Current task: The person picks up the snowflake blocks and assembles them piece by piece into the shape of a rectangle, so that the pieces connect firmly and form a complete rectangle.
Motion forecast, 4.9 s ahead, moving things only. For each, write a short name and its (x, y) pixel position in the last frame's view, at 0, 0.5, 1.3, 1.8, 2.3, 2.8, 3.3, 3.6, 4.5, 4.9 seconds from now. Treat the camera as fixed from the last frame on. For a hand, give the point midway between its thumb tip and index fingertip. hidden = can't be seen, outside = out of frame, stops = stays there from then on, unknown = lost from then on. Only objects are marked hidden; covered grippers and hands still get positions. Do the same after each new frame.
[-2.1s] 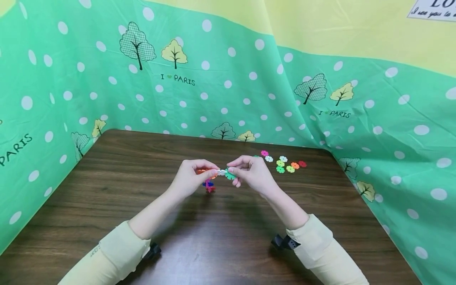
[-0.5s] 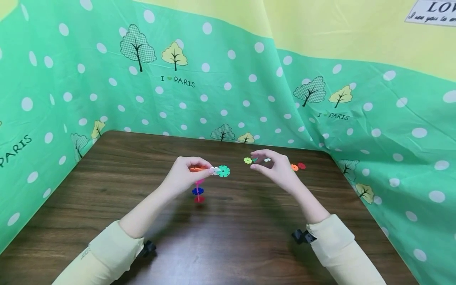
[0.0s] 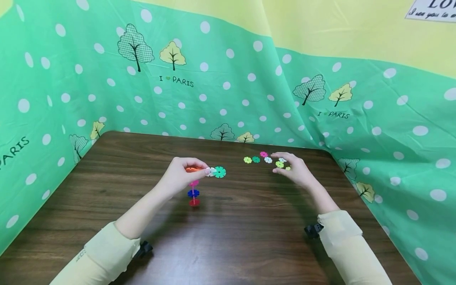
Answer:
bright green snowflake block: (279, 171) (279, 171) (279, 177) (275, 175) (265, 161) (248, 160) (237, 168) (235, 168) (232, 171) (231, 172)
right hand: (280, 164) (287, 172) (285, 177) (281, 177) (270, 164) (253, 162) (242, 169) (240, 171) (240, 174) (238, 176)

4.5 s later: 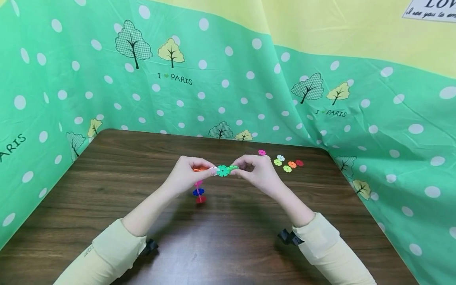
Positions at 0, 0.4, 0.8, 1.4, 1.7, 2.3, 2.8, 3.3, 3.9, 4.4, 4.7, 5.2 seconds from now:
multicolored snowflake block assembly: (199, 183) (197, 184) (202, 184) (208, 191) (208, 189) (212, 191) (212, 193) stops
teal snowflake block: (223, 171) (222, 172) (222, 169) (212, 167) (209, 169) hidden hidden hidden hidden hidden hidden hidden
bright green snowflake block: (232, 168) (231, 169) (231, 165) (218, 160) (213, 161) (206, 168) (201, 171) (202, 173) stops
teal snowflake block: (254, 158) (254, 158) (254, 158) (254, 158) (254, 158) (254, 158) (254, 158) (254, 159) (255, 159) (253, 155) (249, 154) (234, 160)
left hand: (223, 171) (223, 171) (223, 168) (217, 166) (216, 170) (213, 174) (210, 177) stops
right hand: (239, 172) (237, 174) (239, 168) (263, 160) (270, 162) (270, 164) (264, 161) (260, 159) (261, 160) (259, 156) (254, 154) (240, 158)

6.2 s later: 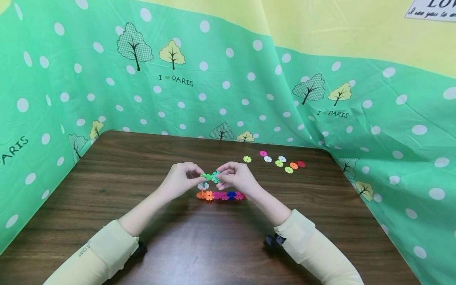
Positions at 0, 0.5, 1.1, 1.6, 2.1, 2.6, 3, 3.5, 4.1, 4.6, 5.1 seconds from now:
yellow snowflake block: (247, 159) (247, 159) (247, 159) (247, 159) (247, 159) (247, 159) (247, 159) (248, 163) (250, 161) (246, 159) (235, 164)
right hand: (223, 175) (222, 177) (222, 180) (224, 173) (242, 159) (248, 157) (250, 159) (252, 163) (254, 162) (250, 160) (240, 167)

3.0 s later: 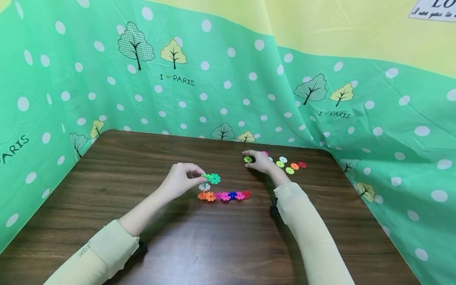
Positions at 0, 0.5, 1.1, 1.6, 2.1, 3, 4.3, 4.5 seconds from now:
yellow snowflake block: (248, 159) (249, 163) (251, 161) (247, 160) (236, 165) (223, 178) stops
left hand: (212, 180) (212, 181) (210, 180) (211, 179) (211, 179) (213, 180) (219, 182) (222, 183)
right hand: (251, 159) (253, 163) (255, 162) (251, 160) (241, 167) (229, 182) stops

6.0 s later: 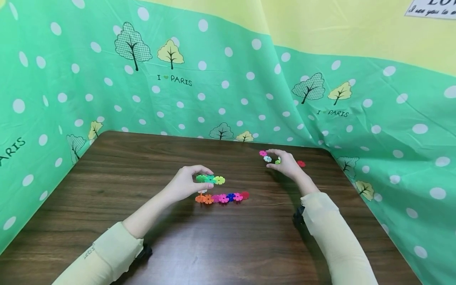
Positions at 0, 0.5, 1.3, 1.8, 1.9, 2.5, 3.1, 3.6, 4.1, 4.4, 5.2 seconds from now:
white snowflake block: (268, 159) (268, 159) (266, 161) (263, 156) (261, 154) (248, 156) (235, 170) (228, 177) (227, 179) (227, 180) (227, 183)
right hand: (275, 159) (275, 160) (272, 160) (269, 153) (268, 153) (255, 155) (242, 168) (235, 175) (234, 177) stops

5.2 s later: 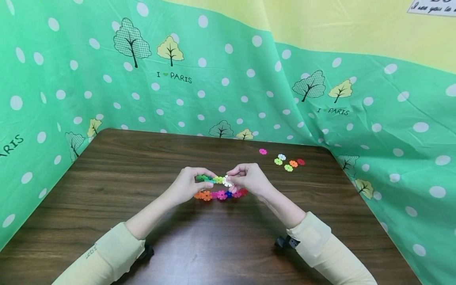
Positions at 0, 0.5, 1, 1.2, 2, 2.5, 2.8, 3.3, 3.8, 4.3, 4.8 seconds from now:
teal snowflake block: (209, 179) (210, 180) (208, 181) (207, 181) (204, 175) (202, 175) (202, 175) (203, 175) (202, 175) stops
yellow snowflake block: (219, 180) (220, 181) (218, 181) (216, 181) (212, 177) (211, 176) (211, 176) (212, 176) (211, 176) stops
white snowflake block: (227, 181) (228, 182) (226, 182) (226, 182) (222, 179) (220, 178) (220, 178) (220, 179) (219, 179) stops
pink snowflake block: (262, 151) (262, 151) (262, 151) (262, 151) (262, 151) (262, 151) (262, 151) (264, 152) (262, 159) (263, 162) (261, 158)
right hand: (234, 179) (232, 179) (232, 180) (235, 175) (258, 153) (266, 151) (267, 152) (269, 154) (268, 160) (268, 166) (266, 161)

